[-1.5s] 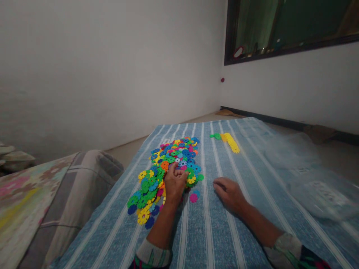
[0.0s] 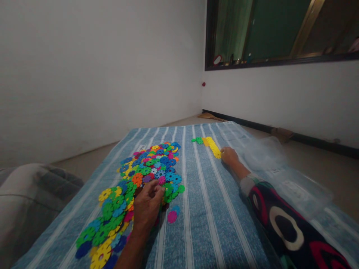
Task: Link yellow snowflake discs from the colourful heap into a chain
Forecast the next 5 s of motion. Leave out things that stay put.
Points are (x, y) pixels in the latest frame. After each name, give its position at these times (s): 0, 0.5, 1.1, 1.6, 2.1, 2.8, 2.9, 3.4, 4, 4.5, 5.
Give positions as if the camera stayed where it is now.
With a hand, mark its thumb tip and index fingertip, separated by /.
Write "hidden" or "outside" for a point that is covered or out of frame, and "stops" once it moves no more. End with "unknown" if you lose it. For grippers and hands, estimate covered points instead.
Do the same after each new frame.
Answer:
orange-yellow snowflake disc: hidden hidden hidden hidden hidden (163, 205) (163, 204) (160, 191) (200, 191) (205, 182) (201, 150)
left hand: (164, 187)/(161, 182) (165, 188)/(163, 184) (166, 190)/(165, 186) (162, 193)/(163, 188) (154, 194)/(157, 189) (167, 209)/(165, 208) (165, 206)/(166, 209) (158, 191)/(163, 191) (201, 189)/(203, 194) (207, 183)/(206, 182) (200, 151)/(203, 151)
right hand: (224, 155)/(220, 152) (219, 157)/(220, 152) (218, 157)/(219, 154) (218, 164)/(218, 160) (204, 200)/(204, 202) (206, 200)/(207, 203) (206, 200)/(207, 203) (206, 198)/(206, 202) (204, 189)/(197, 187) (207, 183)/(204, 184) (220, 172)/(216, 175)

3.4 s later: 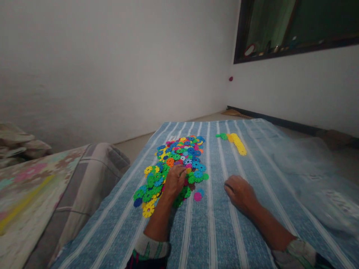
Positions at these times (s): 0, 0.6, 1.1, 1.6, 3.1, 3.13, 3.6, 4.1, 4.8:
orange-yellow snowflake disc: (188, 171) (222, 178) (227, 171) (224, 143) (227, 138) (227, 138) (229, 138) (232, 142) (232, 142)
left hand: (186, 171)/(189, 172) (224, 176)/(225, 181) (229, 173)/(228, 171) (223, 144)/(227, 144) (225, 139)/(226, 137) (225, 139)/(226, 137) (225, 139)/(227, 135) (218, 149)/(220, 149) (162, 188)/(168, 182)
right hand: (227, 186)/(227, 190) (227, 177)/(220, 174) (229, 172)/(226, 173) (243, 165)/(239, 167) (240, 165)/(236, 168) (240, 165)/(237, 168) (241, 165)/(237, 168) (242, 168)/(239, 169) (245, 171)/(242, 170)

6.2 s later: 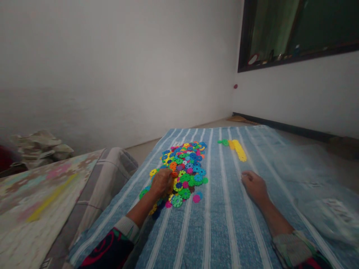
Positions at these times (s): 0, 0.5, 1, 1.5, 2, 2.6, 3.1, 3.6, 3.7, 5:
yellow snowflake disc: (154, 173) (154, 173) (154, 173) (154, 173) (154, 173) (153, 176) (155, 174) (153, 158) (160, 155) (241, 155)
left hand: (171, 175)/(172, 178) (169, 178)/(170, 180) (158, 187)/(159, 187) (153, 205)/(151, 207) (155, 213)/(151, 215) (149, 180)/(150, 180) (153, 177)/(151, 177) (155, 158)/(151, 159) (162, 155)/(158, 156) (243, 158)/(239, 151)
right hand: (244, 176)/(241, 175) (244, 177)/(242, 175) (244, 177)/(243, 176) (245, 178)/(244, 177) (245, 179)/(245, 177) (244, 178)/(244, 178) (243, 178)/(243, 177) (245, 172)/(243, 173) (248, 170)/(245, 171) (251, 169)/(247, 169)

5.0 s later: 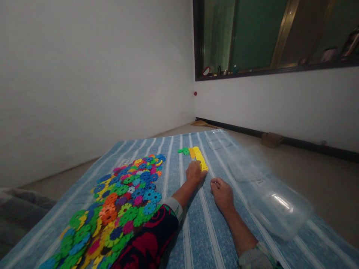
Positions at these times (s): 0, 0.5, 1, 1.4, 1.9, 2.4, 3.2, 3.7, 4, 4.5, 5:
yellow snowflake disc: (203, 167) (205, 168) (206, 168) (207, 168) (207, 171) (207, 174) stops
left hand: (205, 171)/(201, 163) (206, 171)/(201, 167) (206, 170)/(202, 165) (206, 170)/(202, 162) (210, 174)/(204, 168) (133, 217)/(134, 215) (83, 248)/(90, 235) (47, 261)/(61, 256) outside (56, 257)/(60, 242) (71, 255)/(83, 238)
right hand: (213, 183)/(210, 183) (213, 183)/(210, 184) (212, 184)/(209, 184) (212, 184)/(210, 184) (213, 187)/(212, 186) (215, 189)/(214, 188) stops

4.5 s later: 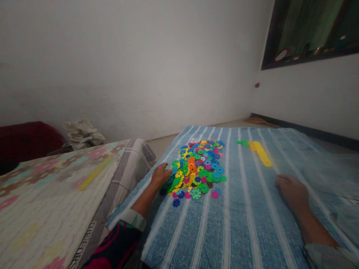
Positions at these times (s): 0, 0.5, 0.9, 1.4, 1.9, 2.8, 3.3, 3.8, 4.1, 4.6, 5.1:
yellow snowflake disc: hidden (176, 163) (176, 163) (176, 165) (173, 167) (178, 161) (225, 170) (237, 178) (240, 177) (258, 165) (265, 157)
left hand: (170, 171)/(169, 166) (174, 173)/(177, 169) (172, 170)/(172, 171) (173, 172)/(176, 166) (174, 167)/(173, 165) (179, 161)/(175, 161) (223, 171)/(220, 170) (234, 178)/(235, 177) (235, 178)/(238, 177) (256, 166)/(257, 164) (261, 159)/(264, 155)

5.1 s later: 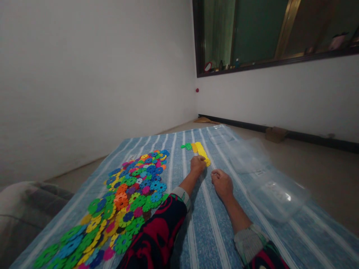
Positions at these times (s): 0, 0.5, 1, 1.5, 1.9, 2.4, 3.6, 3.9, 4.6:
yellow snowflake disc: (206, 161) (206, 162) (207, 164) (207, 163) (207, 163) (206, 162) (207, 163) (206, 164) (205, 171)
left hand: (204, 164)/(206, 160) (203, 162)/(205, 158) (203, 166)/(202, 162) (204, 166)/(204, 164) (203, 166)/(205, 165) (203, 166)/(205, 164) (202, 166)/(204, 163) (202, 168)/(204, 165) (144, 212)/(149, 210)
right hand: (213, 175)/(210, 175) (213, 175)/(211, 175) (214, 175)/(211, 174) (210, 165)/(211, 157) (208, 165)/(209, 157) (207, 164)/(208, 158) (208, 164)/(210, 158) (209, 163)/(211, 158) (198, 197)/(197, 192)

